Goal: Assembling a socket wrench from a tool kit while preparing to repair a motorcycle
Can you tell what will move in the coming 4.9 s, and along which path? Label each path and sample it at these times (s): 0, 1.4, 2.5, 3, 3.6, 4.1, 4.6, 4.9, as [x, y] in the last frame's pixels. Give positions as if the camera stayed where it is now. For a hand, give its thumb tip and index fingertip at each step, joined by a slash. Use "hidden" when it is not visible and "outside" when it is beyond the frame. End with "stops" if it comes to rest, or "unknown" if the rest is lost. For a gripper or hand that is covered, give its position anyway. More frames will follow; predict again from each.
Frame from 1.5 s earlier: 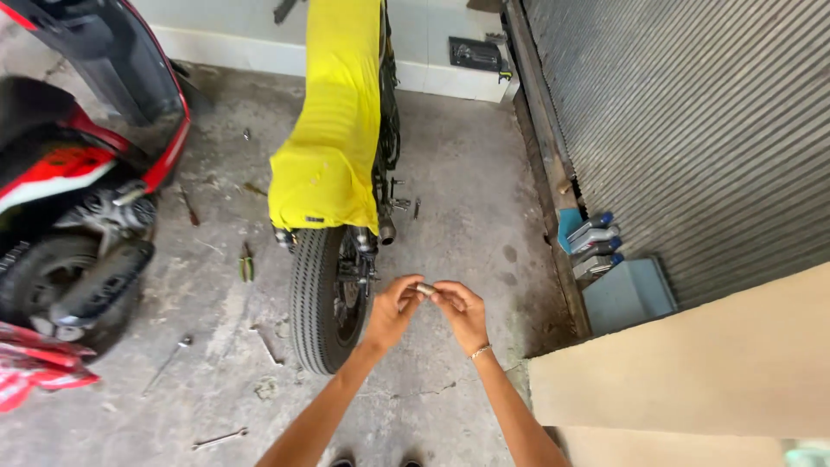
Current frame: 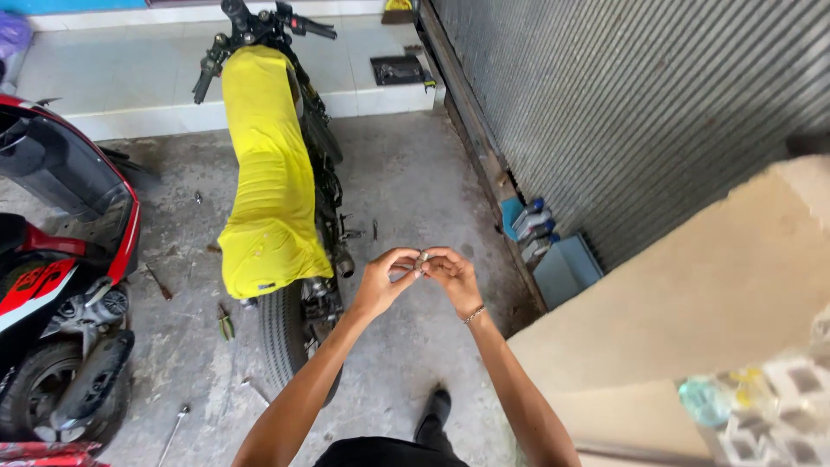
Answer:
small chrome socket: [421, 262] [441, 51] outside outside outside outside outside outside
left hand: [419, 272]/[418, 254] [439, 57]/[441, 36] outside outside outside outside outside outside
right hand: [425, 265]/[424, 254] [443, 65]/[445, 53] outside outside outside outside outside outside

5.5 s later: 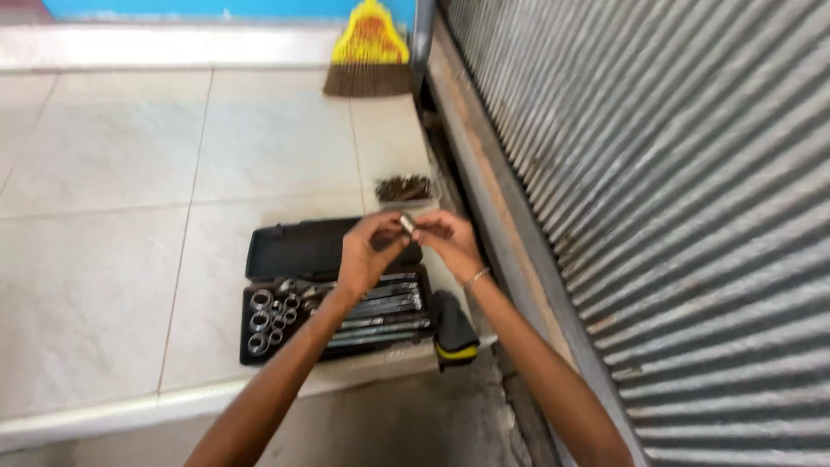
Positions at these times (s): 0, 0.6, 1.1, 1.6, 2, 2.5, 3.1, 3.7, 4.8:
small chrome socket: [407, 226] [409, 254] [417, 271] [420, 275] [412, 277] [403, 281] [400, 273] [406, 277] [409, 266]
gray and yellow work glove: [453, 328] [442, 346] [447, 332] [425, 363] [416, 352] [417, 360] [424, 358] [420, 353] [411, 348]
left hand: [405, 240]/[398, 216] [413, 268]/[407, 245] [418, 287]/[418, 260] [410, 298]/[422, 270] [413, 291]/[414, 267] [403, 296]/[404, 268] [402, 287]/[399, 260] [410, 292]/[406, 266] [411, 281]/[408, 257]
right hand: [417, 233]/[418, 222] [439, 310]/[438, 293] [461, 283]/[460, 258] [435, 304]/[427, 285] [430, 291]/[430, 267] [420, 291]/[419, 271] [417, 293]/[418, 266] [422, 290]/[422, 261] [424, 293]/[417, 265]

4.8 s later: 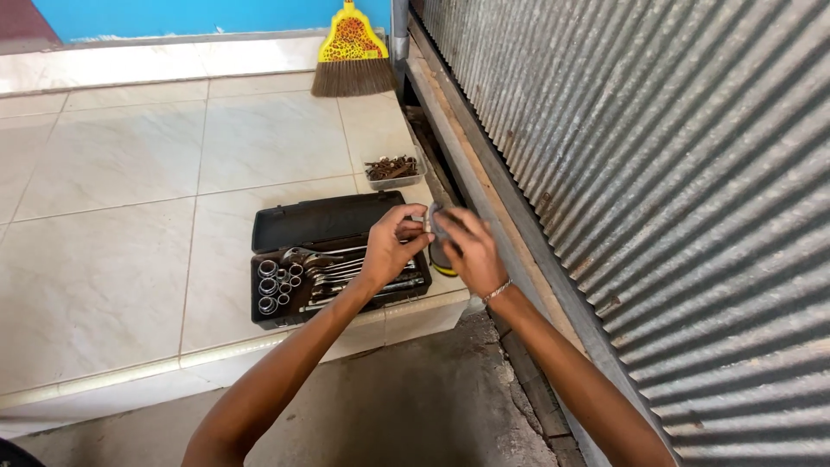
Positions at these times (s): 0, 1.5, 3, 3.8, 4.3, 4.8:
small chrome socket: [428, 222] [443, 220] [443, 233] stops
gray and yellow work glove: [442, 244] [451, 248] [457, 255] [458, 252] [463, 252] [459, 263]
left hand: [431, 237]/[426, 213] [442, 236]/[445, 208] [439, 249]/[445, 223] [441, 254]/[443, 230] [443, 252]/[444, 228] [440, 247]/[442, 228]
right hand: [445, 244]/[436, 215] [454, 243]/[451, 217] [456, 250]/[445, 230] [452, 251]/[443, 235] [465, 241]/[457, 222] [461, 249]/[449, 235]

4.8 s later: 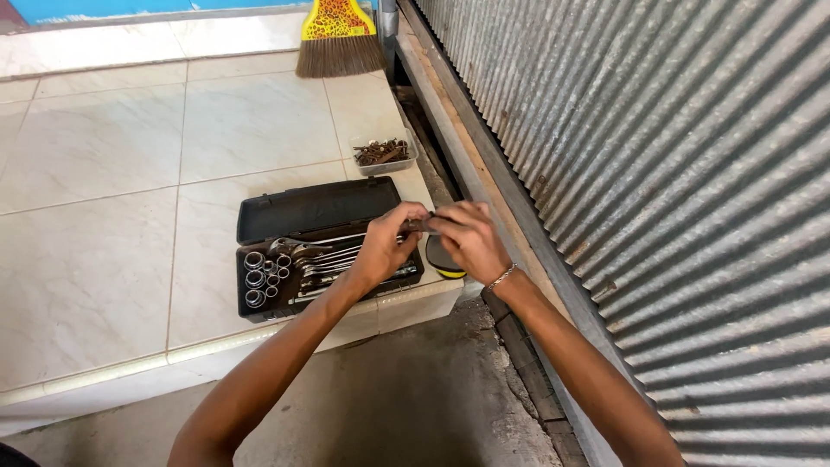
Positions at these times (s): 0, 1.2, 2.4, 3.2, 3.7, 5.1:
small chrome socket: [423, 223] [415, 202] [413, 218] [411, 224] [381, 221] [332, 221]
gray and yellow work glove: [444, 250] [424, 260] [425, 254] [422, 259] [433, 268] [443, 245]
left hand: [423, 235]/[424, 214] [412, 207]/[409, 193] [415, 229]/[411, 212] [410, 240]/[410, 222] [383, 232]/[378, 216] [336, 231]/[330, 212]
right hand: [445, 236]/[432, 222] [429, 243]/[422, 229] [429, 242]/[426, 227] [428, 236]/[422, 220] [433, 249]/[433, 236] [338, 226]/[335, 213]

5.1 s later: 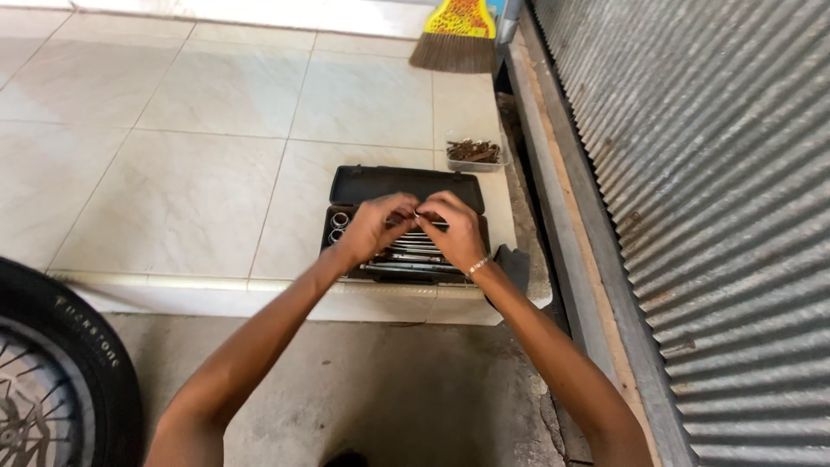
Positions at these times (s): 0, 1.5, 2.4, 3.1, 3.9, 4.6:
small chrome socket: [415, 214] [365, 213] [358, 231] hidden hidden hidden
left hand: [416, 223]/[416, 204] [367, 223]/[368, 210] [355, 245]/[362, 231] [357, 243]/[357, 230] [298, 198]/[299, 186] [123, 247]/[115, 155]
right hand: [419, 220]/[420, 207] [381, 223]/[374, 217] [386, 236]/[376, 226] [377, 239]/[374, 235] [389, 166]/[387, 160] [369, 249]/[377, 223]

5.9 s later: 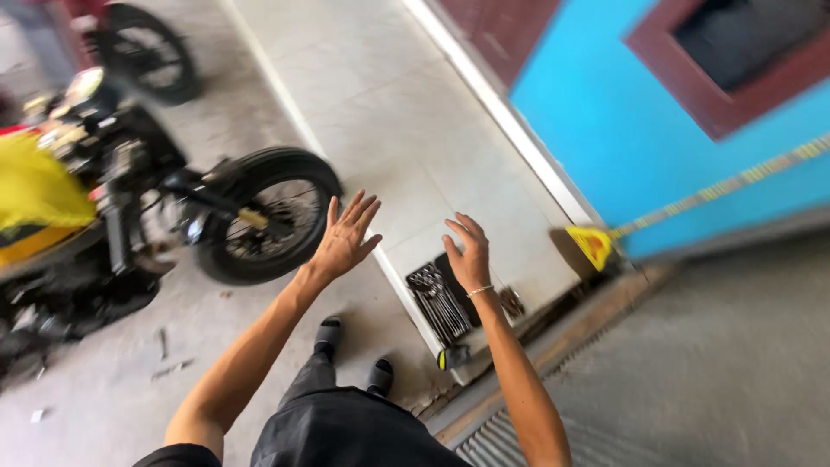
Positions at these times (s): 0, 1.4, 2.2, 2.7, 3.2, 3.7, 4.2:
left hand: [379, 238]/[377, 201] outside outside outside outside outside outside
right hand: [445, 235]/[448, 221] outside outside outside outside outside outside

